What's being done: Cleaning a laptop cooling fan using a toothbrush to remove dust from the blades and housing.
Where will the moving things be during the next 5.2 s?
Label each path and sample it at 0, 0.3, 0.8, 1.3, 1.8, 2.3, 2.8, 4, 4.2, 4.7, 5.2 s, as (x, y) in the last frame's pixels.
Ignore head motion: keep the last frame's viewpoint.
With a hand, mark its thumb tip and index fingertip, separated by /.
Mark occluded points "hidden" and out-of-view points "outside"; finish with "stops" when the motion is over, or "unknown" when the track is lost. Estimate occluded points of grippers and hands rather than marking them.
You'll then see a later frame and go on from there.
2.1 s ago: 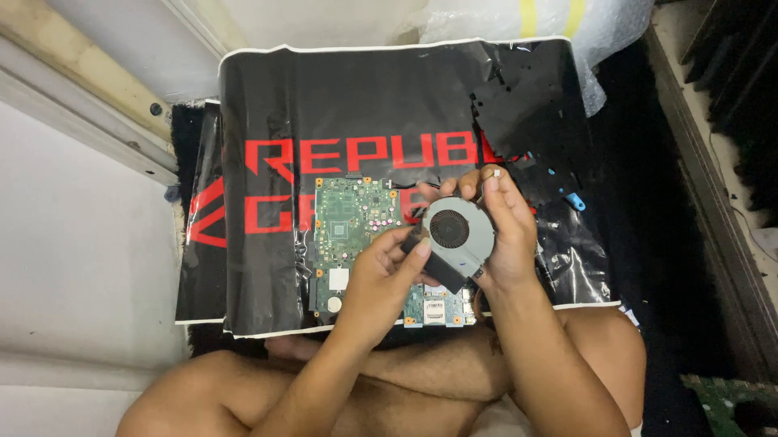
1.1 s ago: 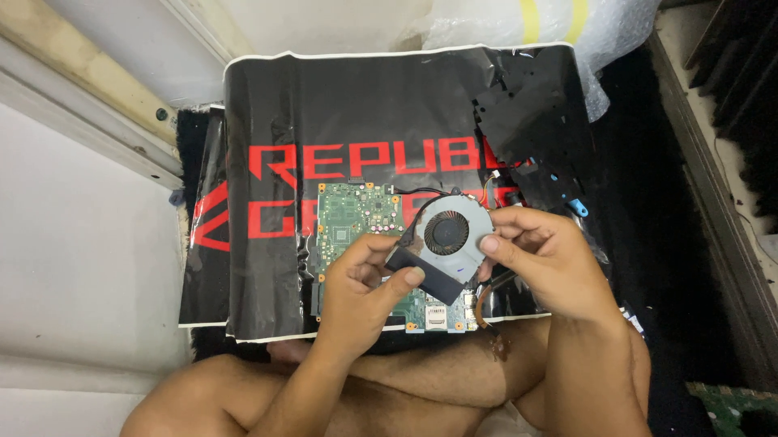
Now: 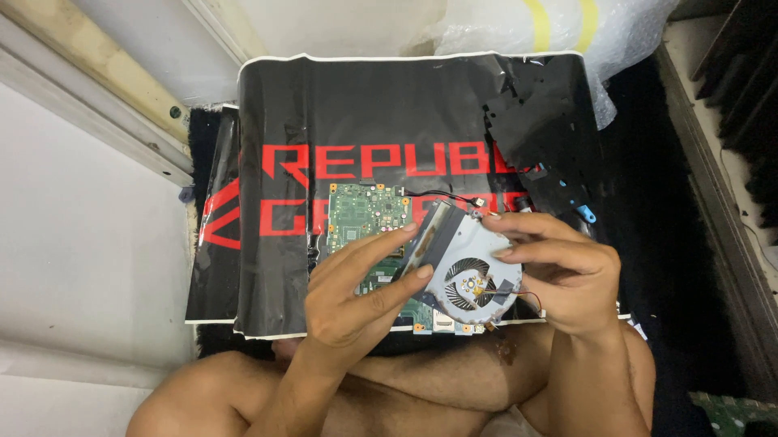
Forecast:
grey laptop cooling fan: (464, 263) (466, 263) (466, 270) (456, 249) (430, 234) (436, 245) (425, 254) (331, 206) (342, 210) (375, 224) (414, 245)
blue toothbrush: (585, 212) (585, 212) (585, 212) (585, 212) (585, 212) (585, 212) (585, 212) (563, 195) (600, 178) (640, 134) (488, 202)
left hand: (424, 278)/(429, 270) (422, 283)/(429, 270) (415, 289)/(426, 262) (431, 274)/(428, 257) (389, 259)/(394, 260) (385, 258)/(393, 271) (401, 267)/(406, 253) (312, 213)/(322, 195) (323, 214)/(336, 196) (372, 233)/(369, 209) (413, 255)/(412, 239)
right hand: (499, 286)/(505, 261) (501, 293)/(508, 262) (500, 277)/(520, 214) (508, 242)/(498, 221) (466, 261)/(456, 247) (477, 271)/(466, 254) (468, 281)/(456, 261) (613, 217)/(608, 205) (678, 194)/(660, 190) (623, 219)/(619, 152) (520, 237)/(513, 208)

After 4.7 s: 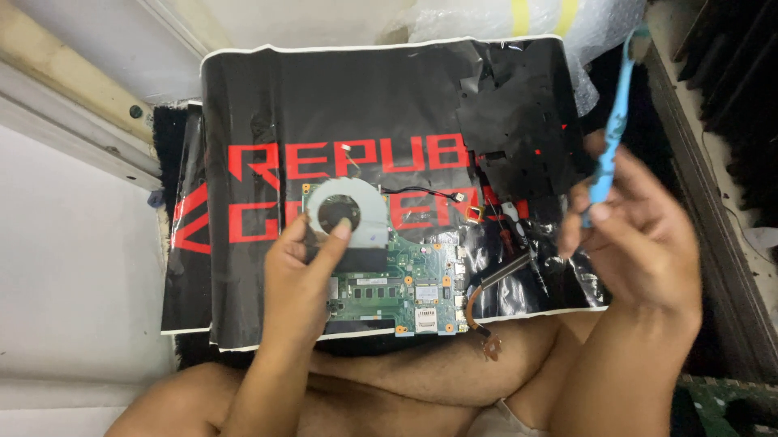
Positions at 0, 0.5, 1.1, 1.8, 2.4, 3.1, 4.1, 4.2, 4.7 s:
grey laptop cooling fan: (348, 223) (388, 245) (384, 253) (385, 256) (378, 252) (376, 250) (382, 257) (388, 257) (382, 254)
blue toothbrush: (615, 124) (462, 200) (464, 223) (442, 236) (441, 245) (440, 244) (452, 244) (434, 253) (426, 246)
left hand: (344, 234)/(341, 208) (387, 255)/(386, 239) (384, 262)/(384, 249) (380, 265)/(379, 235) (372, 260)/(368, 227) (372, 262)/(368, 227) (379, 268)/(378, 236) (381, 272)/(378, 235) (377, 265)/(375, 237)
right hand: (600, 212)/(596, 141) (496, 233)/(489, 203) (489, 246)/(484, 220) (473, 248)/(453, 231) (480, 270)/(454, 243) (477, 266)/(454, 243) (487, 257)/(465, 246) (481, 263)/(452, 251) (462, 264)/(439, 246)

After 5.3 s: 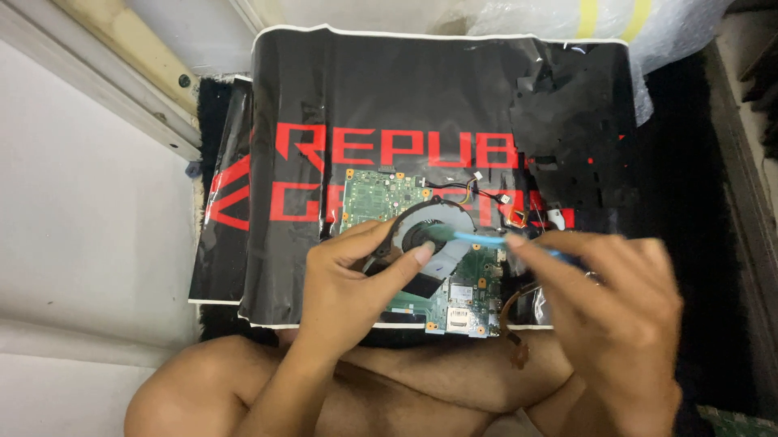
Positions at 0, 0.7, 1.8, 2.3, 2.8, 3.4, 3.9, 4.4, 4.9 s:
grey laptop cooling fan: (429, 246) (429, 247) (418, 237) (416, 237) (415, 234) (417, 234) (399, 219) (391, 216) (389, 214)
blue toothbrush: (503, 242) (488, 244) (492, 239) (492, 242) (487, 246) (472, 244) (456, 262) (438, 265) (439, 265)
left hand: (424, 257)/(420, 231) (422, 259)/(421, 232) (413, 248)/(407, 208) (409, 250)/(405, 211) (410, 243)/(402, 205) (412, 246)/(407, 208) (396, 234)/(386, 204) (391, 233)/(380, 205) (388, 231)/(378, 204)
right hand: (533, 264)/(513, 240) (514, 266)/(498, 241) (525, 266)/(509, 238) (528, 269)/(508, 240) (517, 278)/(499, 250) (493, 281)/(484, 249) (477, 307)/(467, 270) (452, 299)/(448, 286) (451, 305)/(447, 280)

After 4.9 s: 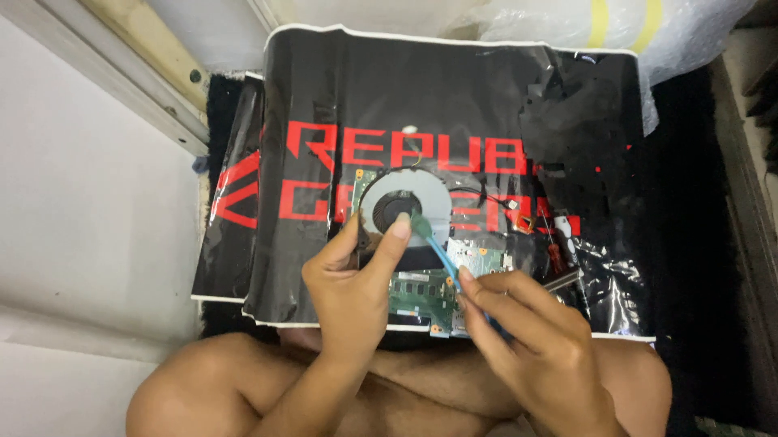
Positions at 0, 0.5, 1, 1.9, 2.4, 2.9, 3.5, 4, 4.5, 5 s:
grey laptop cooling fan: (404, 217) (414, 224) (415, 223) (436, 245) (464, 258) (465, 264) (461, 259) (457, 262) (459, 268) (451, 258)
blue toothbrush: (452, 269) (460, 266) (459, 263) (562, 248) (522, 289) (519, 290) (549, 261) (523, 258) (528, 258) (519, 252)
left hand: (402, 234)/(393, 207) (412, 241)/(401, 209) (413, 240)/(407, 213) (427, 262)/(423, 231) (463, 278)/(458, 243) (464, 282)/(462, 242) (454, 274)/(452, 240) (452, 272)/(450, 238) (454, 279)/(457, 242) (441, 268)/(438, 237)
right hand: (463, 309)/(460, 285) (472, 313)/(470, 292) (466, 304)/(467, 288) (547, 300)/(562, 253) (500, 312)/(516, 282) (495, 315)/(515, 280) (557, 284)/(563, 256) (548, 279)/(533, 255) (547, 277)/(534, 253) (543, 274)/(529, 246)

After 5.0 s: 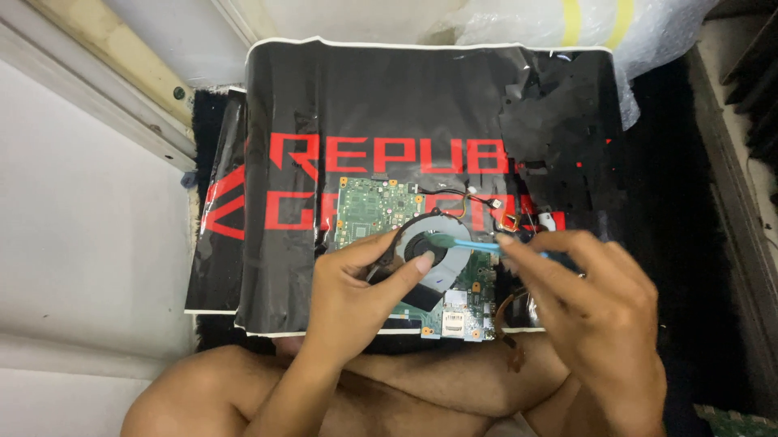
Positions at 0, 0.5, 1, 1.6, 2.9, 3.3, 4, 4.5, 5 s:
grey laptop cooling fan: (432, 257) (424, 253) (425, 248) (396, 229) (391, 227) (401, 231) (435, 257) (434, 261) (407, 235)
blue toothbrush: (497, 248) (488, 248) (480, 253) (438, 263) (431, 271) (447, 256) (486, 244) (485, 246) (444, 264)
left hand: (422, 268)/(418, 237) (419, 262)/(414, 224) (419, 259)/(413, 225) (391, 244)/(378, 211) (391, 242)/(375, 209) (398, 246)/(387, 218) (433, 267)/(427, 232) (431, 271)/(430, 238) (402, 251)/(395, 222)
right hand: (522, 269)/(506, 242) (511, 271)/(496, 241) (499, 278)/(488, 248) (442, 290)/(444, 270) (434, 301)/(438, 280) (459, 286)/(458, 258) (498, 256)/(486, 237) (498, 257)/(484, 240) (446, 290)/(450, 268)

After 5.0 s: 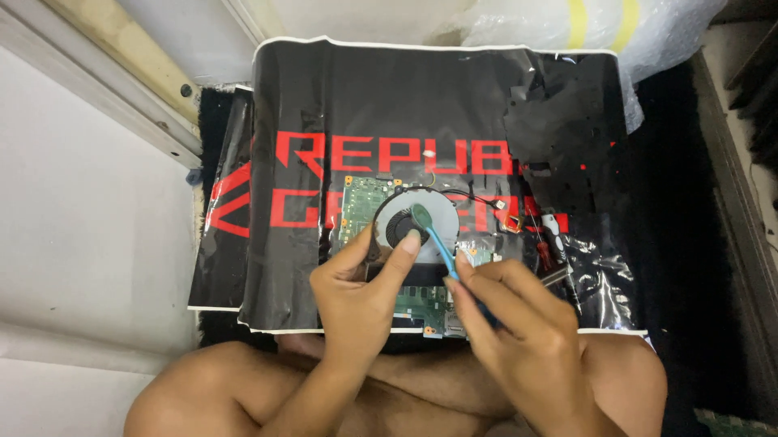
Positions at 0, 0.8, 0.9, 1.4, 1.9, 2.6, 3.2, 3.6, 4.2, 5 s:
blue toothbrush: (451, 263) (455, 269) (454, 269) (459, 270) (458, 270) (461, 269) (459, 269) (452, 267) (451, 265) (478, 266)
left hand: (410, 250)/(403, 221) (406, 245)/(394, 215) (406, 244)/(397, 218) (393, 239)/(389, 223) (397, 239)/(383, 214) (403, 247)/(381, 218) (397, 240)/(381, 222) (397, 243)/(384, 207) (399, 243)/(381, 208) (402, 245)/(392, 209)
right hand: (453, 289)/(457, 267) (458, 299)/(462, 274) (458, 299)/(462, 277) (463, 299)/(463, 268) (466, 300)/(464, 268) (466, 297)/(466, 266) (465, 298)/(466, 268) (458, 295)/(459, 273) (457, 295)/(459, 282) (493, 290)/(485, 265)

